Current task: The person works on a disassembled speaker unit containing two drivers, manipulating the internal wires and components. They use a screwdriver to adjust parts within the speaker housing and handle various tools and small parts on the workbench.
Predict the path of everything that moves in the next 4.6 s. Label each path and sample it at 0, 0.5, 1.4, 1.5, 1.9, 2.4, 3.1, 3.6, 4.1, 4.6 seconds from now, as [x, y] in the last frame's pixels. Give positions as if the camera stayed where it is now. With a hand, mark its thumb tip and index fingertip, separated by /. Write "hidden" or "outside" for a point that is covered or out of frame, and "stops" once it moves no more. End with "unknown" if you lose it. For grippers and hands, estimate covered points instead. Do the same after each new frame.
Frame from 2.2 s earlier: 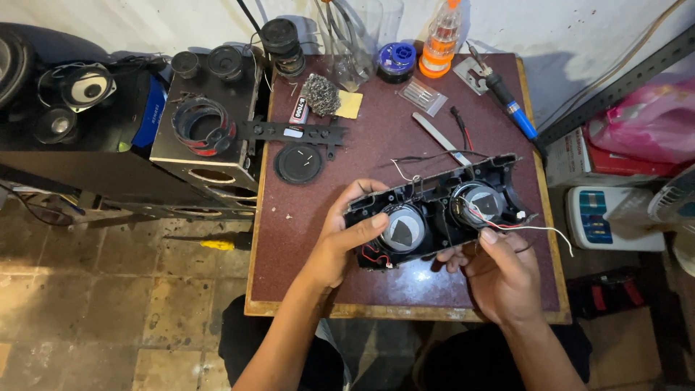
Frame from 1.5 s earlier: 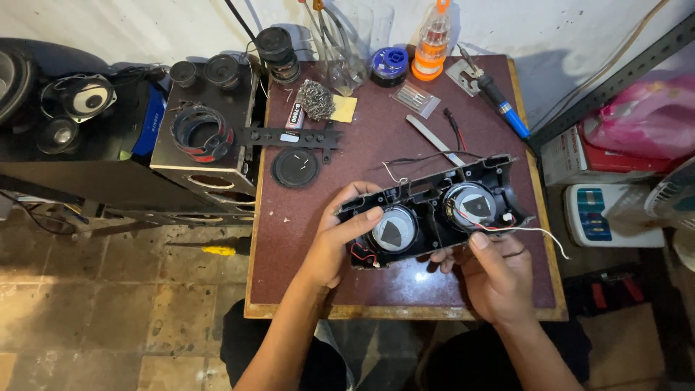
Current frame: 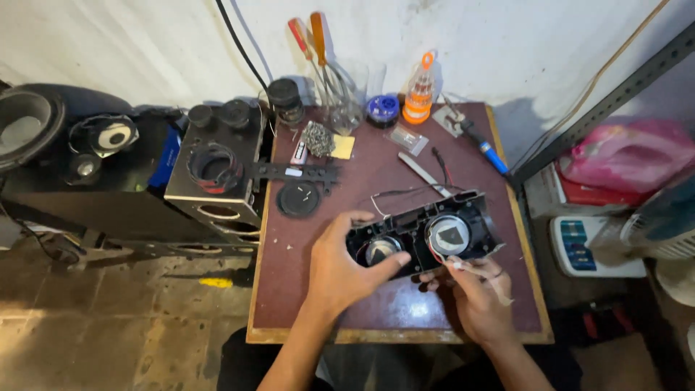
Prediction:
black speaker housing with two drivers: [418, 238] [421, 239] [422, 240] [422, 237] [414, 240] [412, 243] [398, 248] [414, 241] [418, 240] [420, 240]
long red-handled screwdriver: [309, 59] [309, 59] [309, 59] [309, 59] [309, 59] [309, 59] [295, 30] [459, 39] [523, 118] [573, 156]
left hand: [402, 254]/[370, 219] [404, 256]/[370, 229] [419, 284]/[378, 221] [405, 280]/[378, 218] [399, 278]/[376, 220] [398, 279]/[379, 218] [397, 279]/[376, 217] [400, 279]/[377, 218] stops
right hand: [449, 262]/[443, 264] [449, 260]/[439, 260] [448, 259]/[446, 255] [451, 255]/[455, 263] [507, 288]/[494, 266] [332, 53]/[350, 67] [292, 33]/[308, 36] [522, 4]/[522, 12] [621, 96]/[602, 105] [671, 156]/[661, 160]

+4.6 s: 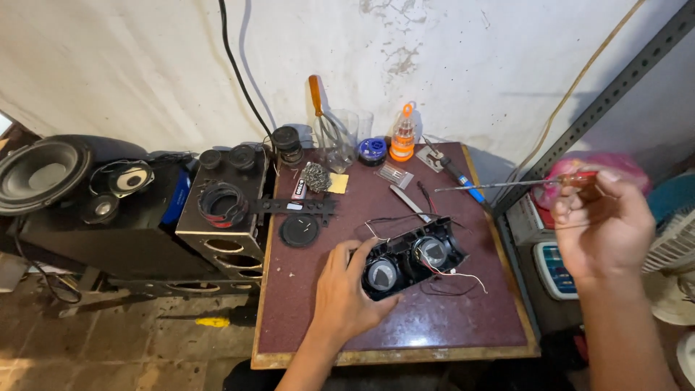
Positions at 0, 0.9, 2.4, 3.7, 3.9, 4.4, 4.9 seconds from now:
black speaker housing with two drivers: [409, 261] [410, 259] [397, 257] [396, 250] stops
long red-handled screwdriver: [532, 182] [504, 157] [359, 107] stops
long amber-handled screwdriver: [319, 116] [319, 116] [334, 78] [513, 267] [480, 283] [453, 304] [445, 305]
left hand: [399, 297]/[376, 241] [399, 296]/[376, 240] [390, 297]/[366, 239] [388, 289]/[363, 236] [391, 290]/[367, 239] [386, 283]/[364, 236] [390, 287]/[365, 236]
right hand: [604, 180]/[597, 183] [564, 146]/[560, 149] [357, 44]/[353, 55] [507, 290]/[513, 271] [486, 287]/[467, 294] [463, 322]/[446, 297] [457, 323]/[445, 299]

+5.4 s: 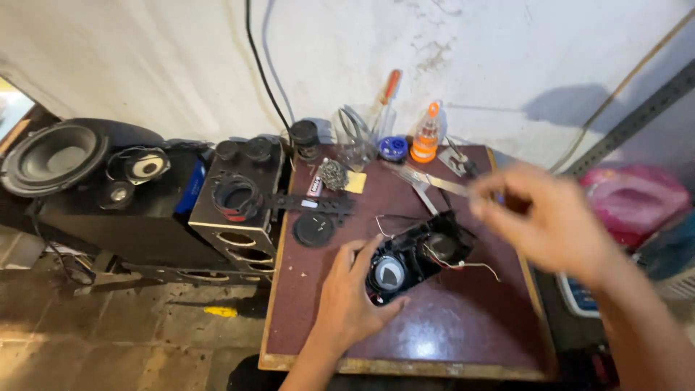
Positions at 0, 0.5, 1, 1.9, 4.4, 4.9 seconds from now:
long amber-handled screwdriver: [456, 189] [375, 115] [374, 116] [375, 121] [377, 134] [377, 134]
right hand: [479, 207]/[473, 198] [367, 112]/[371, 105] [384, 87]/[373, 86] [418, 95]/[408, 96] [487, 247]/[488, 233] [477, 242]/[486, 237]

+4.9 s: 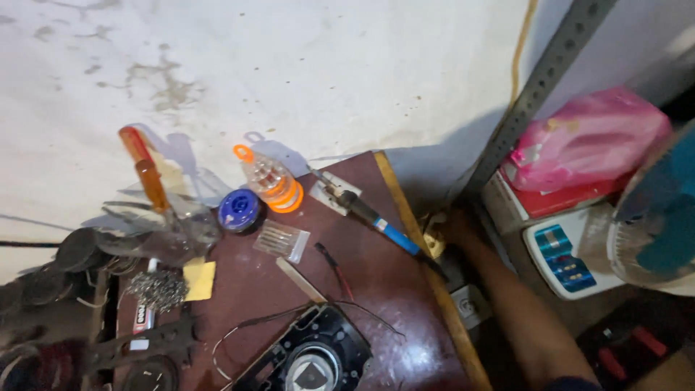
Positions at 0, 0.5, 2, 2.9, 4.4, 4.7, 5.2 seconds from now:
black speaker housing with two drivers: hidden [297, 378] outside outside outside outside outside
clear bit-set cover with orange loop: [260, 171] [260, 171] [320, 124] [309, 161] [278, 194] hidden hidden
right hand: [427, 229]/[438, 216] [447, 234]/[458, 234] [318, 95]/[306, 113] [303, 130]/[310, 122] [244, 99]/[253, 121] [245, 171]/[254, 168] [233, 183]/[238, 184]

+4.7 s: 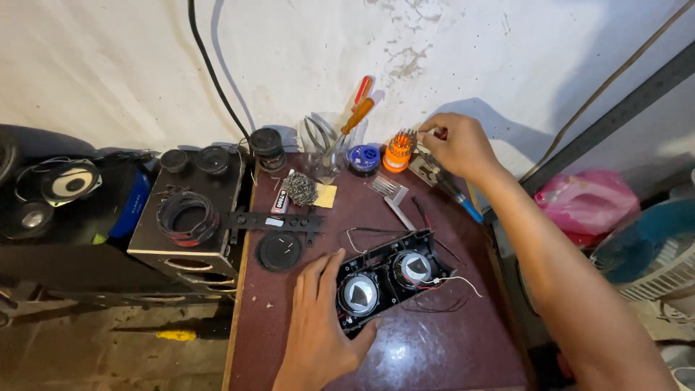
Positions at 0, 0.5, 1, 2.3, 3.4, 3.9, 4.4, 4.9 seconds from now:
small red bit-driver handle: [441, 133] [431, 133] [421, 134] hidden hidden hidden [435, 130] [428, 144]
right hand: [420, 134]/[420, 135] [398, 140]/[396, 143] [399, 142]/[401, 145] [403, 147]/[403, 154] [403, 142]/[405, 142] [408, 144]/[403, 147] [413, 136]/[411, 136] [407, 149]/[404, 145]

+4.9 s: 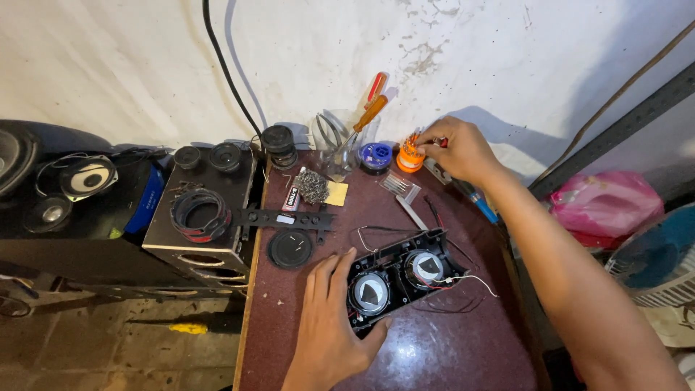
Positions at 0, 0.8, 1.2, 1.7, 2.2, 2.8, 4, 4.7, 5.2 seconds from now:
black speaker housing with two drivers: [399, 278] [396, 279] [395, 288] [393, 346] outside outside outside outside [419, 329]
small red bit-driver handle: [441, 142] [430, 124] [469, 105] [477, 203] [432, 272] [407, 309] [416, 327] [420, 301] [432, 313]
small metal screwdriver bit: hidden [418, 130] [438, 114] [425, 221] [384, 291] [360, 326] [384, 313] [398, 291] [406, 303]
left hand: [387, 318]/[353, 250] [388, 319]/[352, 250] [388, 317]/[348, 251] [369, 298]/[365, 271] [388, 304]/[384, 291] [361, 299]/[357, 285] [372, 304]/[367, 296] [368, 313]/[353, 283] [384, 341]/[355, 255]
right hand: [419, 147]/[416, 143] [426, 132]/[419, 135] [448, 109]/[442, 111] [431, 211]/[427, 213] [383, 282]/[394, 282] [398, 322]/[377, 280] [394, 328]/[388, 307] [427, 303]/[413, 288] [420, 317]/[418, 306]

